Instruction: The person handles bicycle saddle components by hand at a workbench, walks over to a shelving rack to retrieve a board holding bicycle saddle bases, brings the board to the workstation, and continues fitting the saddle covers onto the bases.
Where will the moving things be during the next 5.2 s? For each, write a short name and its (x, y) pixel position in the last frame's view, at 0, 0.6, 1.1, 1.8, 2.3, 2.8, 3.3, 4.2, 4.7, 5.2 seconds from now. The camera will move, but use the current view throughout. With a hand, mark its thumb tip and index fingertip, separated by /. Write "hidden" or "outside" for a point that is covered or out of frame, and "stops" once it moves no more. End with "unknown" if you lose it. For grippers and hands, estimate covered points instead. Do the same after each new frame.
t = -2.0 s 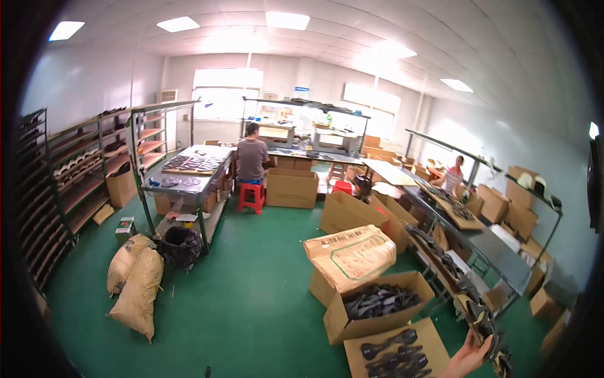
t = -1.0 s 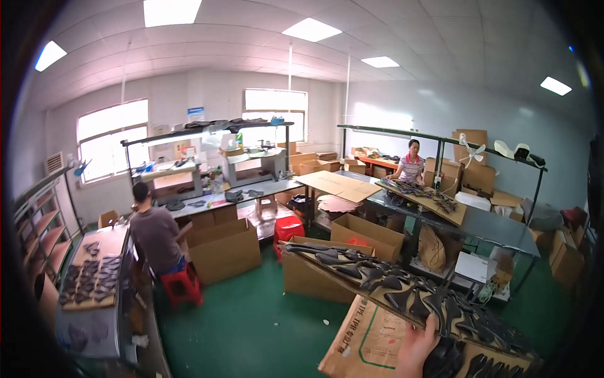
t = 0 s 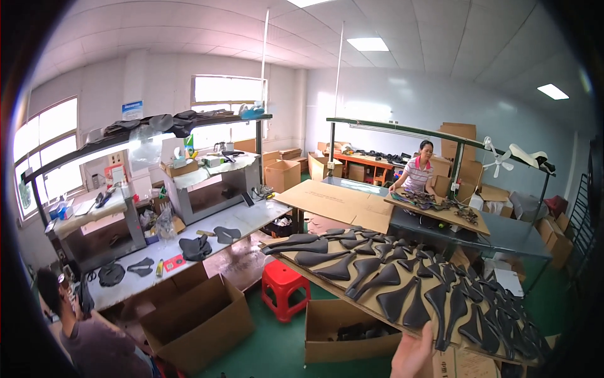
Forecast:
cardboard board of saddle bases: (406, 282) (325, 214) (315, 202) (331, 211) stops
black mesh waist bag: hidden hidden hidden hidden hidden (266, 209) (272, 190) (265, 200) (267, 208) (261, 209)
black split saddle base: (296, 244) (235, 183) (239, 183) (275, 206) (280, 197) stops
left hand: outside (192, 275)/(194, 284) (208, 232)/(205, 240) (238, 225)/(236, 231) (255, 209)/(253, 213) (270, 203)/(265, 208) (263, 190)/(262, 188) (236, 231)/(236, 233) (262, 230)/(261, 231) (267, 228)/(267, 228)
right hand: (428, 323)/(430, 309) (297, 215)/(306, 209) (290, 194)/(296, 191) (313, 219)/(313, 222) (291, 217)/(289, 218) (270, 208)/(270, 200) (274, 191)/(278, 189) (270, 195)/(273, 193) (273, 212)/(277, 207) (274, 213)/(274, 204)

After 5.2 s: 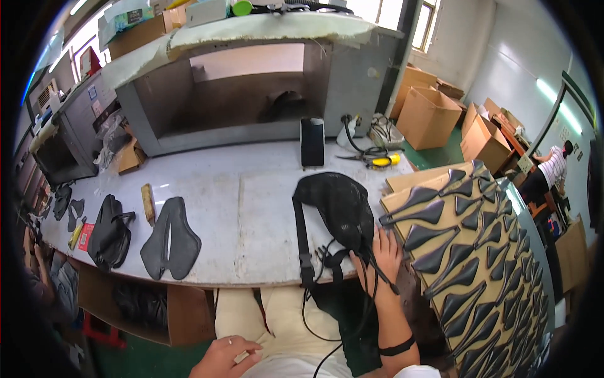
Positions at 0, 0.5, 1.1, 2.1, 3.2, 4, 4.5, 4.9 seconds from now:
black split saddle base: (413, 205) (413, 205) (413, 205) (413, 205) (413, 205) (423, 198) (449, 172) (385, 166)
red plastic stool: (281, 331) (281, 331) (281, 331) (308, 320) hidden hidden hidden hidden
left hand: (258, 355)/(259, 348) (254, 347)/(255, 343) (231, 339)/(232, 337) (208, 324)/(201, 314) (223, 339)/(227, 322) (275, 311)/(274, 309) (363, 259)/(354, 226) (337, 255)/(331, 228)
right hand: (359, 254)/(378, 227) (336, 321)/(337, 306) (345, 291)/(339, 293) (322, 335)/(322, 337) (376, 321)/(376, 316) (399, 206)/(404, 203) (458, 180)/(451, 187) (436, 206)/(435, 199)

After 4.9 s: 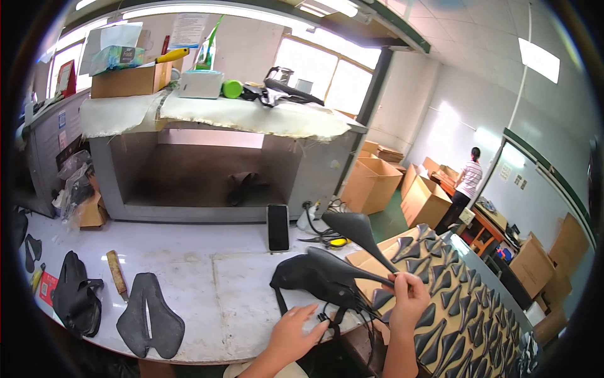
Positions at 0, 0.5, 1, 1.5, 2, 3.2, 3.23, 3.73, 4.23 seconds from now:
black split saddle base: (354, 250) (233, 336) (171, 332) (237, 337) (232, 335) stops
left hand: (324, 325)/(314, 305) (180, 328)/(188, 326) (194, 336)/(211, 334) (209, 336)/(197, 329) (172, 353)/(165, 341) (175, 360)/(164, 344) (176, 358)/(163, 340) (177, 345)/(161, 324) (151, 356)/(144, 341)
right hand: (401, 277)/(399, 272) (284, 326)/(283, 312) (306, 331)/(292, 317) (290, 326)/(290, 320) (317, 333)/(309, 312) (208, 377)/(202, 365) (207, 376)/(201, 364) (217, 351)/(211, 340) (235, 352)/(226, 345)

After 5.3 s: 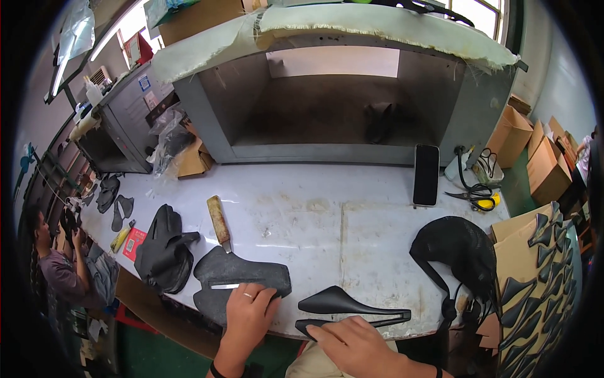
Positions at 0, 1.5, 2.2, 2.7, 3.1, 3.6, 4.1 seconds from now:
stack of gray saddle covers: (236, 283) (233, 308) (239, 303) stops
black saddle cover with white lettering: hidden (155, 332) (338, 372) (367, 349) (354, 326) (350, 318) (355, 319)
left hand: (276, 299)/(272, 294) (118, 343)/(115, 328) outside/(325, 372) (320, 358)/(301, 320) (327, 341)/(326, 306) (321, 337)/(318, 297) (328, 339)/(326, 297)
right hand: (325, 346)/(322, 332) (286, 325)/(280, 304) (337, 377)/(343, 365) (430, 375)/(437, 357) (411, 330)/(419, 332) (407, 320)/(414, 323) (413, 323)/(421, 323)

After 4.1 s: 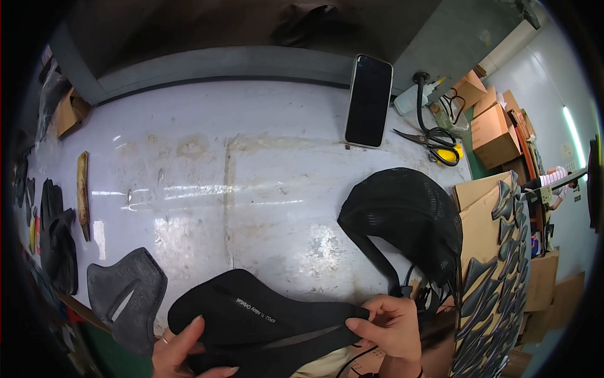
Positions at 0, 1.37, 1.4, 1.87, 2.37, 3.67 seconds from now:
black split saddle base: (269, 331) (232, 351) (222, 356) hidden hidden outside
black saddle cover with white lettering: (260, 331) (237, 333) (228, 336) outside outside outside
left hand: (227, 361)/(202, 313) (209, 354)/(155, 324) (197, 356)/(163, 325) unknown
right hand: (347, 323)/(358, 323) (339, 324)/(341, 321) (347, 327)/(339, 324) outside/(273, 353) outside outside

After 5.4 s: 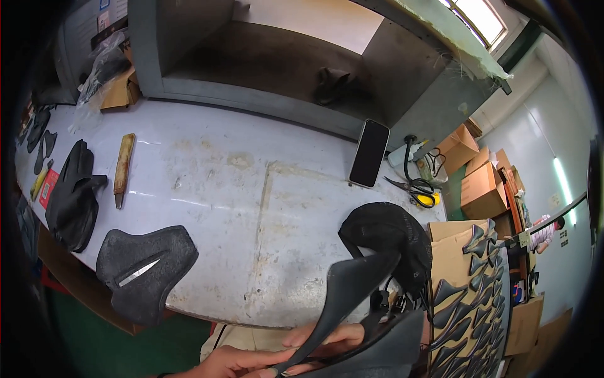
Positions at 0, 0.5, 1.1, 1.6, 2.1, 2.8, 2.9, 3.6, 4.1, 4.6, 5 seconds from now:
black split saddle base: (359, 319) (360, 323) (357, 324) (355, 325) (355, 325) (309, 334) (311, 333) (310, 353) (302, 365) (280, 371) outside
black saddle cover with white lettering: (368, 342) (367, 340) (364, 338) (367, 332) (365, 325) (321, 323) (323, 325) (323, 362) hidden hidden hidden
left hand: (277, 373)/(296, 353) (277, 371)/(293, 349) (269, 369)/(286, 348) (270, 372)/(289, 352) outside/(299, 353) (276, 335)/(257, 283) (279, 334)/(263, 284) (280, 359)/(280, 315) (268, 372)/(278, 323) outside/(298, 340) outside/(286, 356)
right hand: (321, 343)/(290, 327) (305, 339)/(293, 340) (312, 342)/(318, 326) (308, 355)/(314, 342) unknown

